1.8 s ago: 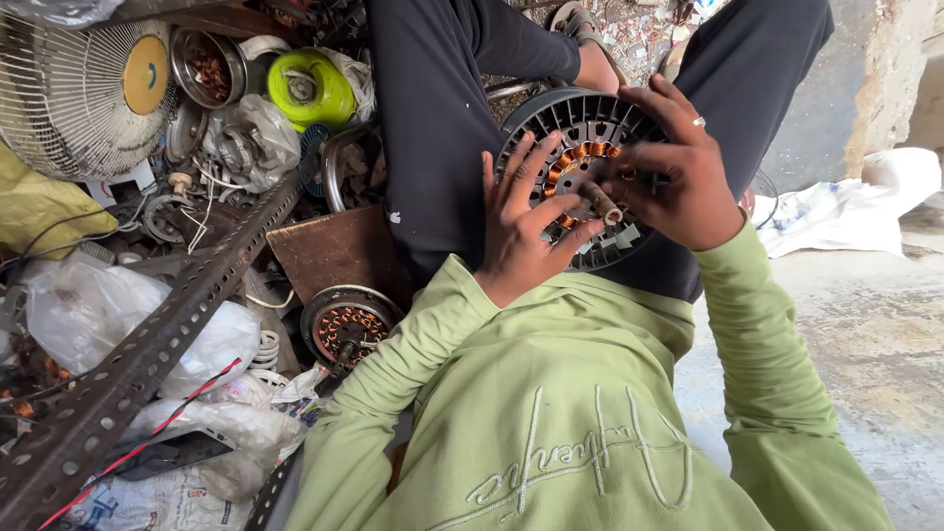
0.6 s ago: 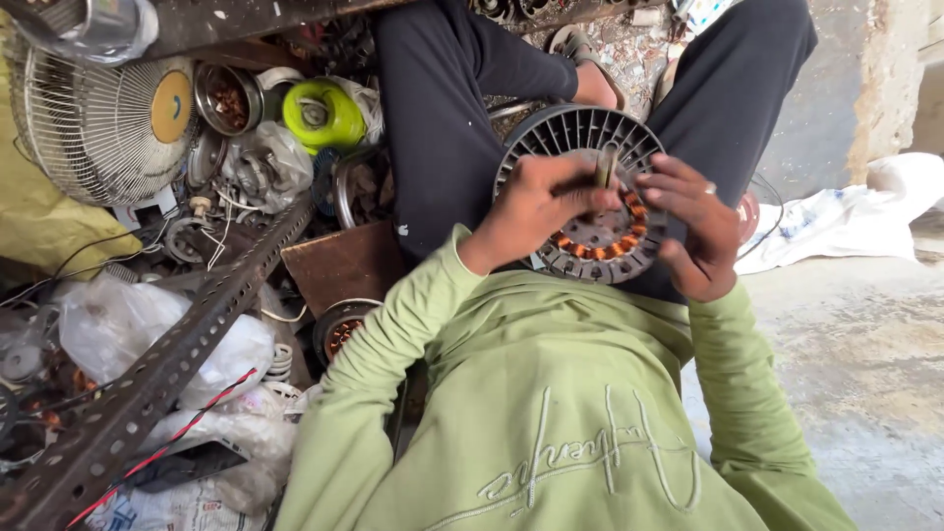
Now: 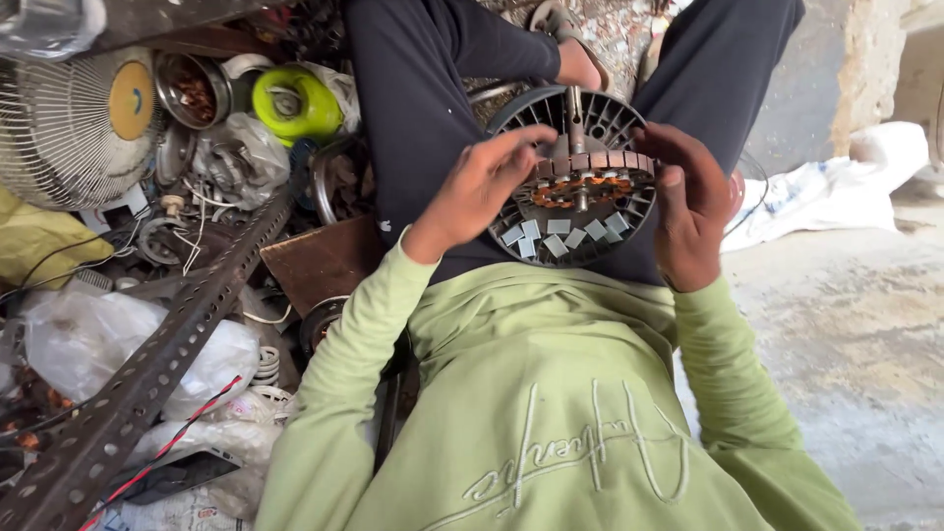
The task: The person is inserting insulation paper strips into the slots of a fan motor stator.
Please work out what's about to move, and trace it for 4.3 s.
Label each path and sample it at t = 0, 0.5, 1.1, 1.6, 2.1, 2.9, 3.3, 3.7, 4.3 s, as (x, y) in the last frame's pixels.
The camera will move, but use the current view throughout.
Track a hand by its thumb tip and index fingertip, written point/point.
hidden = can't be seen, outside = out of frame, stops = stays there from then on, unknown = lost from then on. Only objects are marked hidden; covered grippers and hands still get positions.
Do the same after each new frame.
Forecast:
fan motor stator with copper coils and shaft: (581, 173) (603, 174) (603, 174) (603, 174) (603, 174) (603, 174) (603, 174) (603, 174) (624, 180)
small pale blue insulation paper strip: (612, 236) (618, 223) (596, 243) (559, 261) (541, 268) (591, 261) (590, 251) (591, 264) (649, 197)
left hand: (531, 152)/(555, 141) (508, 220)/(499, 177) (594, 247)/(586, 252) (549, 265)/(546, 262) (525, 272)/(526, 270) (581, 266)/(577, 268) (581, 253)/(578, 258) (586, 254)/(582, 261) (594, 166)/(623, 141)
right hand: (663, 167)/(639, 151) (617, 229)/(623, 222) (604, 249)/(607, 237) (572, 277)/(570, 277) (565, 279)/(563, 291) (595, 264)/(594, 251) (604, 259)/(602, 257) (598, 271)/(604, 245) (638, 201)/(666, 196)

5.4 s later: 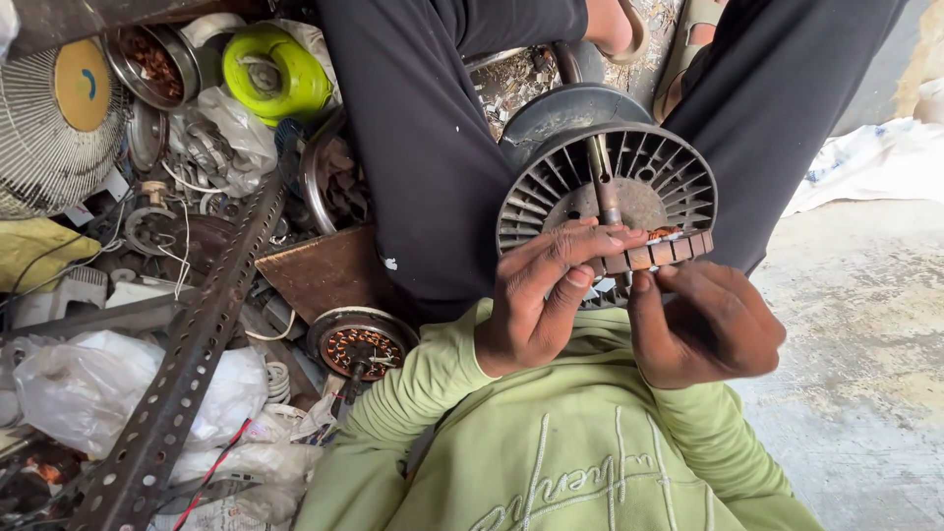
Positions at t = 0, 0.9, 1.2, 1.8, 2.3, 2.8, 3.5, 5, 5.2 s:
fan motor stator with copper coils and shaft: (627, 251) (592, 223) (592, 223) (592, 223) (592, 223) (593, 262) (619, 246) (618, 239) (622, 236)
small pale blue insulation paper strip: (643, 271) (598, 339) (588, 339) (585, 331) (587, 358) (610, 274) hidden (649, 269) (653, 270)
left hand: (585, 261)/(615, 238) (590, 354)/(587, 342) (578, 356)/(580, 342) (573, 351)/(570, 346) (575, 353)/(570, 360) (534, 300)/(567, 205) (611, 325)/(615, 215) (618, 301)/(610, 278) (607, 312)/(609, 277)
right hand: (649, 267)/(673, 267) (611, 344)/(605, 333) (607, 332)/(611, 337) (598, 330)/(602, 342) (593, 363)/(603, 342) (611, 278)/(640, 273) (654, 260)/(671, 251) (643, 282)/(680, 278) (641, 279)/(686, 275)

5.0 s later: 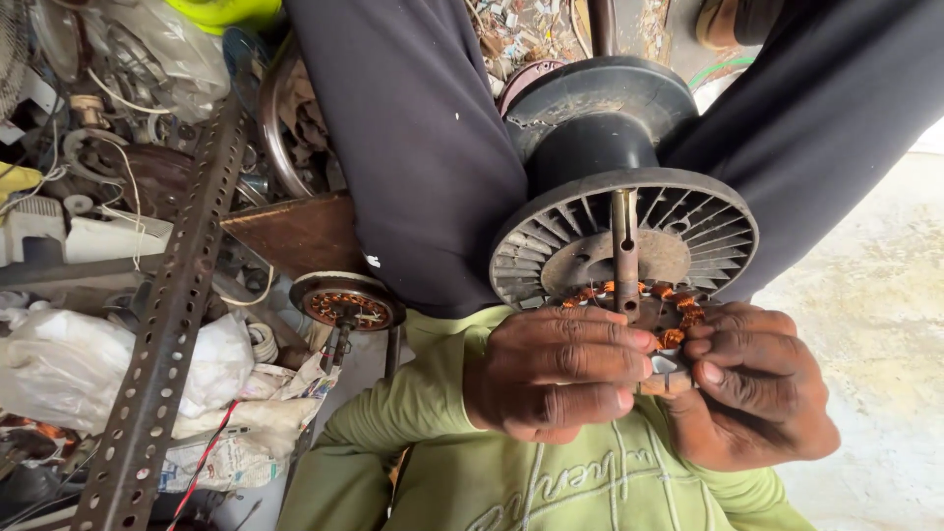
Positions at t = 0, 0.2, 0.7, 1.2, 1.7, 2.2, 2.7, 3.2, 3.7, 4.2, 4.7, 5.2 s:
fan motor stator with copper coils and shaft: (631, 336) (636, 333) (650, 344) (605, 329) stops
small pale blue insulation paper strip: hidden hidden hidden (646, 356) (608, 365) (802, 185) hidden hidden hidden hidden hidden hidden
small pale blue insulation paper strip: hidden hidden hidden hidden hidden hidden hidden hidden hidden hidden (507, 331) (536, 346)
left hand: (624, 400)/(617, 394) (609, 409)/(616, 386) (558, 360)/(545, 363) (536, 385)/(537, 379) (599, 364)/(596, 351) (500, 345)/(496, 334) (548, 337)/(535, 317) (538, 315)/(530, 299) (515, 320)/(510, 302) (490, 294)/(487, 282) (503, 307)/(497, 305) (525, 368)/(526, 342)
right hand: (657, 370)/(703, 372) (655, 363)/(711, 371) (720, 340)/(740, 314) (653, 361)/(671, 366) (638, 365)/(643, 363) (807, 197)/(812, 192) unknown

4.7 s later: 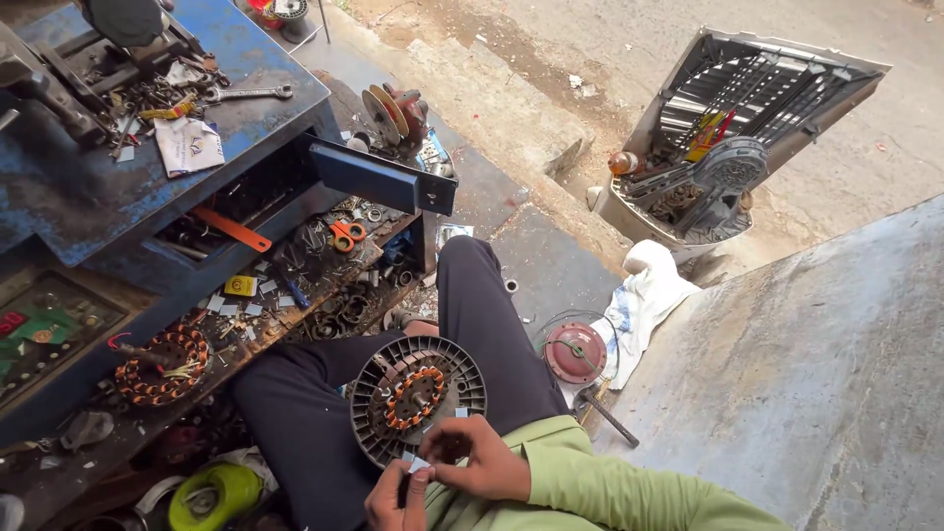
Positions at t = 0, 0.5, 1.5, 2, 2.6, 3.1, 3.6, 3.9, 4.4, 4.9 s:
small pale blue insulation paper strip: (417, 465) (430, 451) (440, 463) (444, 461) (443, 458) (444, 461) (446, 454) (444, 465) (446, 463) (454, 401)
left hand: (420, 466)/(421, 473) (433, 470)/(428, 457) (449, 482)/(441, 464) (445, 482)/(445, 471) (443, 482)/(447, 473) (439, 474)/(445, 466) (448, 472)/(447, 463) (440, 473)/(442, 464) (443, 471)/(441, 459) (392, 422)/(382, 401)
right hand: (433, 476)/(427, 464) (439, 456)/(441, 449) (450, 463)/(448, 459) (449, 458)/(453, 453) (452, 458)/(450, 452) (449, 458)/(449, 452) (451, 452)/(453, 450) (452, 472)/(456, 460) (456, 475)/(443, 458) (463, 416)/(461, 397)

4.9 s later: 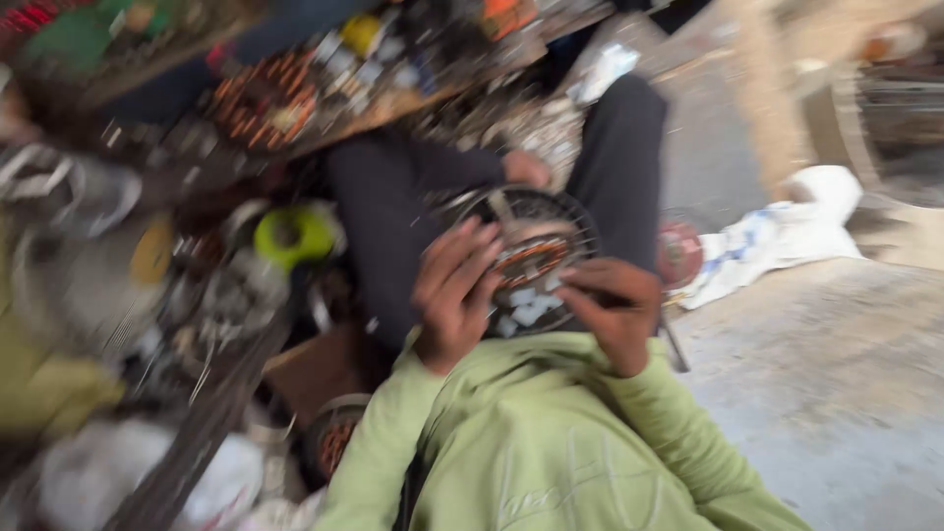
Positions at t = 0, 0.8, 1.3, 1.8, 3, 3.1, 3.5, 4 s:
fan motor stator with copper coils and shaft: (528, 257) (539, 265) (535, 262) (534, 260) (527, 245) (528, 245) (516, 238) (511, 272)
small pale blue insulation paper strip: (555, 280) (557, 278) (566, 292) (574, 305) (565, 285) (566, 285) hidden hidden
left hand: (492, 273)/(492, 247) (510, 277)/(523, 229) (539, 286)/(534, 231) (536, 293)/(528, 239) (543, 294)/(521, 278) (542, 294)/(523, 277) (530, 280)/(510, 254) (487, 284)/(474, 267)
right hand: (556, 300)/(566, 281) (549, 279)/(568, 274) (574, 284)/(577, 273) (579, 305)/(587, 307) (572, 302)/(600, 294) (572, 306)/(602, 298) (590, 293)/(614, 269) (566, 303)/(570, 288)

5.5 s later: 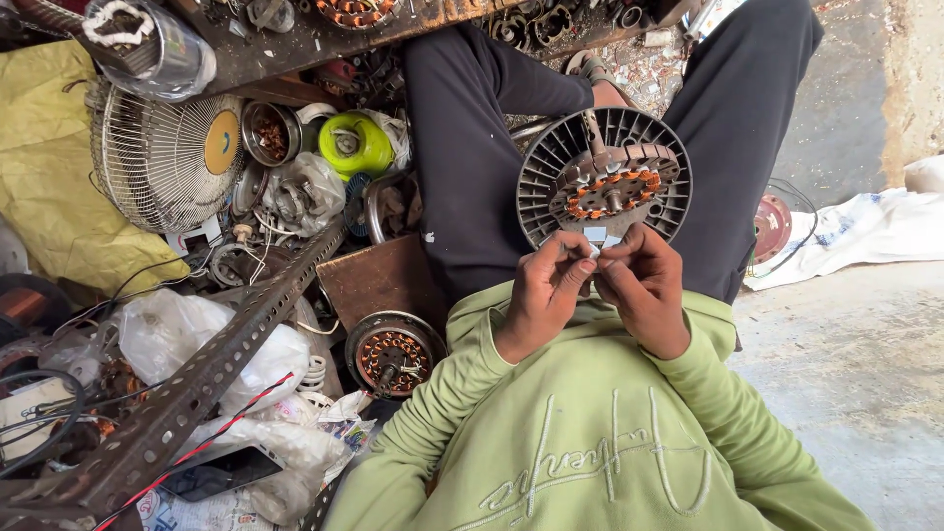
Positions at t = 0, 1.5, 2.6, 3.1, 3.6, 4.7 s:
fan motor stator with copper coils and shaft: (614, 184) (614, 184) (614, 184) (614, 184) (631, 216) (641, 238)
small pale blue insulation paper strip: (594, 252) (589, 253) hidden hidden (657, 236) hidden
left hand: (591, 260)/(589, 254) (586, 244)/(580, 242) (543, 250)/(541, 247) (531, 286)/(527, 292) (611, 215)/(628, 191) (623, 250)/(630, 223)
right hand: (609, 258)/(615, 259) (593, 263)/(597, 251) (579, 264)/(582, 271) (569, 312)/(575, 293) (654, 239)/(678, 235) (662, 251)/(700, 249)

